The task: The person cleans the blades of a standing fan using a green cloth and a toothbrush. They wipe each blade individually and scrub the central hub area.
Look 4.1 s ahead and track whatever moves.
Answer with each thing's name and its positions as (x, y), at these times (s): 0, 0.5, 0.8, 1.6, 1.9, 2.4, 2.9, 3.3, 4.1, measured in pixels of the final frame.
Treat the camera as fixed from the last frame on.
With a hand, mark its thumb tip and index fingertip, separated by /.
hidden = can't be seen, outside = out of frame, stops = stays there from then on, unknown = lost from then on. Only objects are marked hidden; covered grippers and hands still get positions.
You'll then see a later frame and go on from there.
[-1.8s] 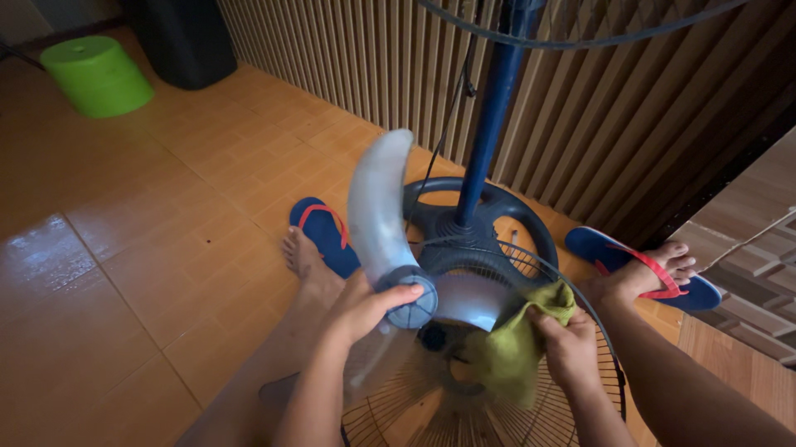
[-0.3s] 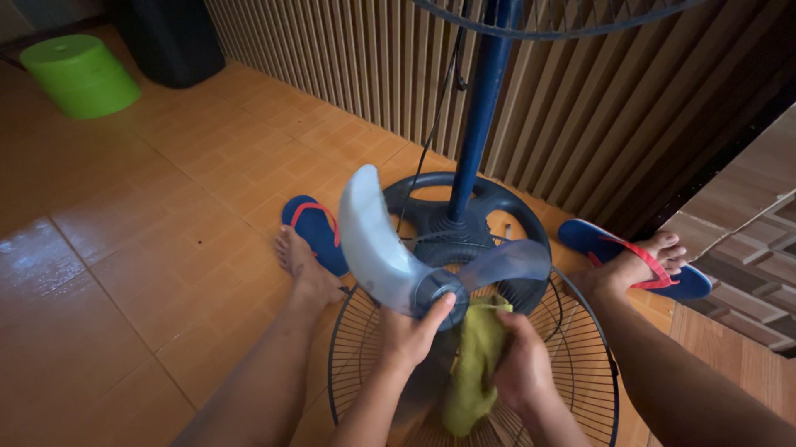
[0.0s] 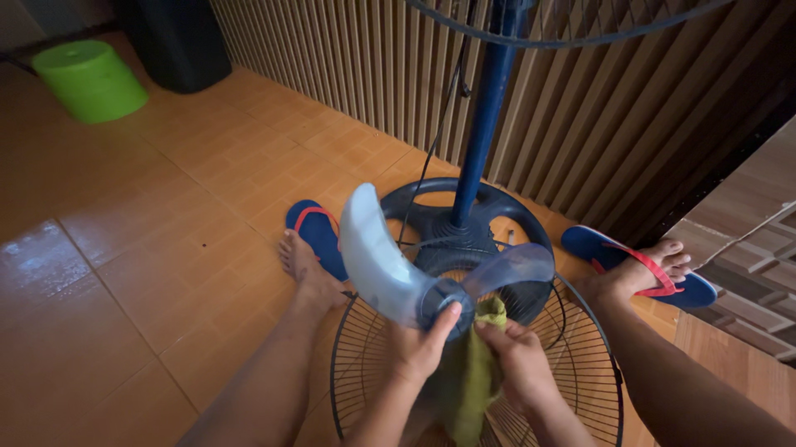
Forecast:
translucent three-blade fan propeller: (444, 309) (451, 317) (428, 300) (426, 298) (427, 295) (466, 288) (507, 269) (483, 286) (455, 306)
green cloth: (476, 370) (488, 362) (473, 374) (456, 367) (449, 369) (463, 350) (474, 343) (491, 358) (472, 350)
left hand: (456, 306)/(448, 294) (458, 314)/(453, 305) (428, 289)/(425, 279) (422, 287)/(430, 284) (410, 284)/(421, 280) (440, 295)/(453, 288) (447, 321)/(449, 335) (496, 305)/(466, 285) (466, 313)/(471, 306)
right hand: (482, 323)/(471, 326) (488, 324)/(479, 326) (467, 343)/(465, 345) (473, 338)/(462, 335) (452, 365)/(442, 337) (494, 352)/(472, 320) (528, 343)/(515, 316) (487, 345)/(484, 313) (480, 334)/(452, 334)

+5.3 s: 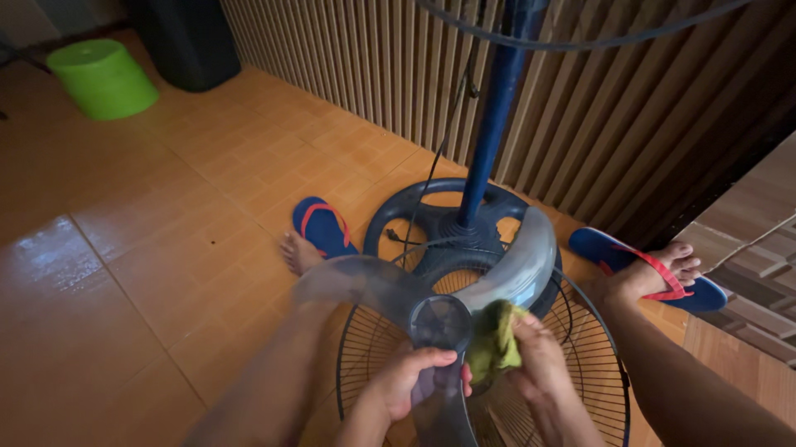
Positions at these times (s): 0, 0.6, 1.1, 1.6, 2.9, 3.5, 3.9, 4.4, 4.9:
translucent three-blade fan propeller: (440, 325) (449, 330) (444, 338) (430, 335) (445, 341) (427, 347) (413, 337) (398, 312) (396, 309)
green cloth: (494, 340) (505, 344) (494, 359) (516, 349) (489, 355) (518, 357) (535, 353) (547, 364) (553, 376)
left hand: (447, 355)/(459, 354) (460, 363)/(473, 367) (449, 370)/(462, 373) (433, 366)/(447, 368) (459, 371)/(471, 370) (430, 380)/(442, 376) (413, 371)/(425, 366) (387, 344)/(384, 354) (377, 337)/(374, 342)
right hand: (508, 311)/(497, 310) (510, 327)/(496, 334) (495, 338)/(487, 348) (540, 308)/(534, 314) (487, 333)/(481, 341) (540, 318)/(526, 317) (559, 309)/(543, 309) (547, 331)/(542, 330) (539, 359)/(537, 354)

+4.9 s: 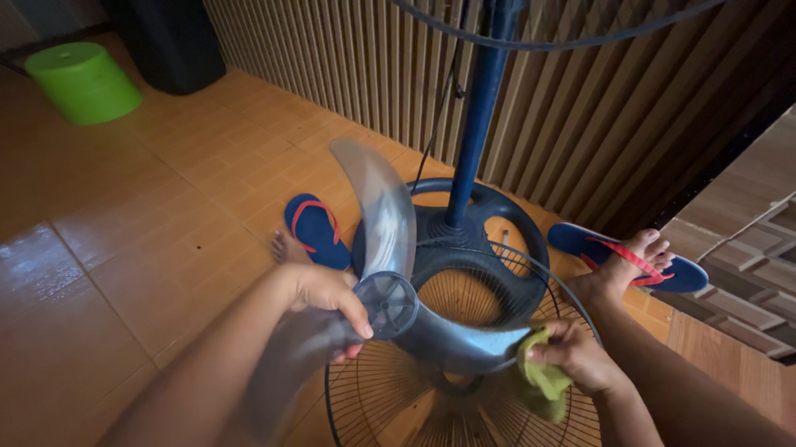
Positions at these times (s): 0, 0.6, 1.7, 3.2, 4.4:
translucent three-blade fan propeller: (384, 305) (391, 289) (418, 330) (350, 287) (416, 337)
green cloth: (541, 370) (542, 369) (451, 374) (500, 361) (454, 306)
left hand: (365, 334)/(362, 339) (365, 317)/(361, 322) (394, 346)/(384, 347) (326, 302)/(328, 307) (425, 361)/(427, 356)
right hand: (527, 354)/(526, 349) (541, 348)/(530, 334) (447, 354)/(455, 359) (498, 342)/(500, 354) (463, 306)/(451, 300)

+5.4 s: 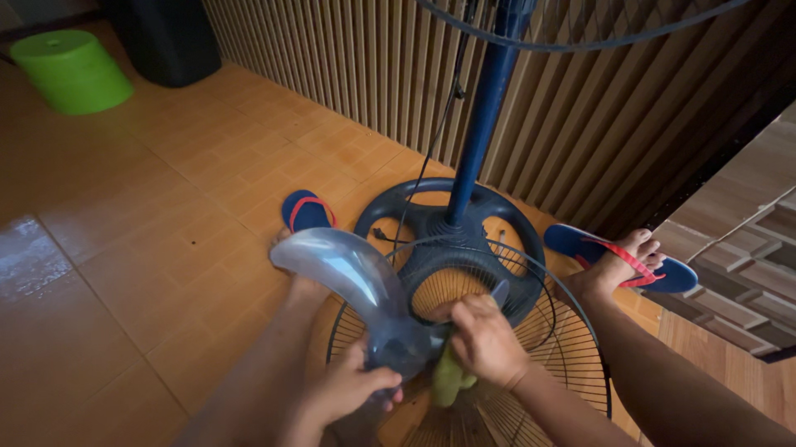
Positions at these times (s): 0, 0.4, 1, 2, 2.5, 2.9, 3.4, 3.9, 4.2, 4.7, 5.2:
translucent three-blade fan propeller: (399, 348) (379, 354) (403, 335) (405, 329) (406, 332) (396, 329) (397, 338) (385, 333) (382, 327) (395, 331) (406, 334)
green cloth: (450, 370) (486, 349) (489, 321) (450, 340) (447, 348) (444, 354) (499, 311) (484, 334) (485, 334) (501, 328) (458, 333)
left hand: (397, 376)/(401, 350) (374, 377)/(380, 349) (408, 360)/(413, 346) (409, 355)/(424, 360) (411, 356)/(426, 362) (401, 351)/(415, 354) (397, 362)/(413, 367) (392, 355)/(399, 353) (388, 351)/(390, 341) (405, 351)/(401, 339) (420, 357)/(414, 338)
right hand: (458, 335)/(441, 314) (487, 312)/(474, 295) (531, 265)/(508, 249) (499, 319)/(447, 284) (498, 323)/(453, 290) (500, 320)/(449, 296) (596, 275)/(530, 255) (532, 292)/(538, 273) (489, 344)/(512, 330) (544, 305)/(525, 299) (446, 351)/(437, 320)

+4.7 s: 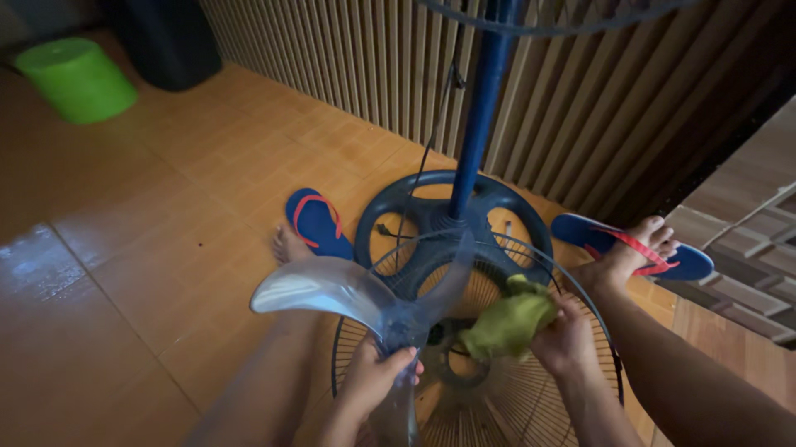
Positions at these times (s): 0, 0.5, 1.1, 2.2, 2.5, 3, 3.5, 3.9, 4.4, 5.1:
translucent three-blade fan propeller: (402, 328) (413, 330) (411, 330) (420, 352) (416, 357) (399, 351) (375, 349) (388, 346) (416, 326) (435, 338)
green cloth: (510, 323) (464, 330) (461, 341) (491, 329) (488, 333) (478, 322) (510, 302) (502, 324) (466, 329) (460, 335)
left hand: (412, 348)/(408, 336) (428, 354)/(422, 334) (417, 357)/(414, 337) (421, 380)/(420, 359) (412, 389)/(417, 362) (392, 379)/(399, 345) (370, 380)/(377, 354) (385, 372)/(394, 349) (422, 350)/(437, 343) (440, 362)/(461, 364)
right hand: (555, 298)/(535, 292) (454, 348)/(444, 317) (425, 395)/(445, 330) (455, 353)/(451, 312) (451, 349)/(436, 326) (443, 338)/(431, 319) (503, 283)/(493, 268) (529, 272)/(525, 259) (474, 312)/(460, 308) (487, 324)/(451, 293)

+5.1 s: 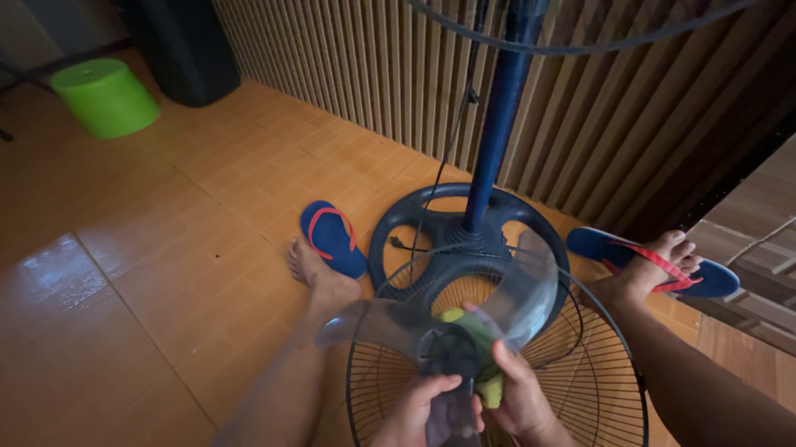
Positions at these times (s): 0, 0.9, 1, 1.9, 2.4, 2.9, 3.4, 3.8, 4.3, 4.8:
translucent three-blade fan propeller: (448, 353) (472, 361) (470, 364) (461, 373) (409, 353) (430, 361) (466, 292) (474, 275) (471, 270) (475, 282)
green cloth: (475, 351) (483, 350) (483, 350) (493, 357) (486, 365) (465, 385) (489, 353) (502, 333) (485, 323) (497, 342)
left hand: (454, 378)/(475, 380) (461, 372)/(468, 372) (465, 374)/(468, 372) (443, 389)/(453, 352) (397, 344)/(407, 325) (441, 348)/(441, 337) (493, 313)/(489, 285) (500, 271)/(502, 266) (497, 280)/(488, 255) (502, 282)/(492, 263)
right hand: (503, 340)/(465, 307) (533, 321)/(481, 316) (533, 321)/(480, 318) (541, 323)/(495, 326) (518, 345)/(510, 329) (470, 412)/(454, 373) (518, 350)/(494, 309) (536, 330)/(506, 293) (517, 324)/(499, 291) (521, 326)/(515, 297)

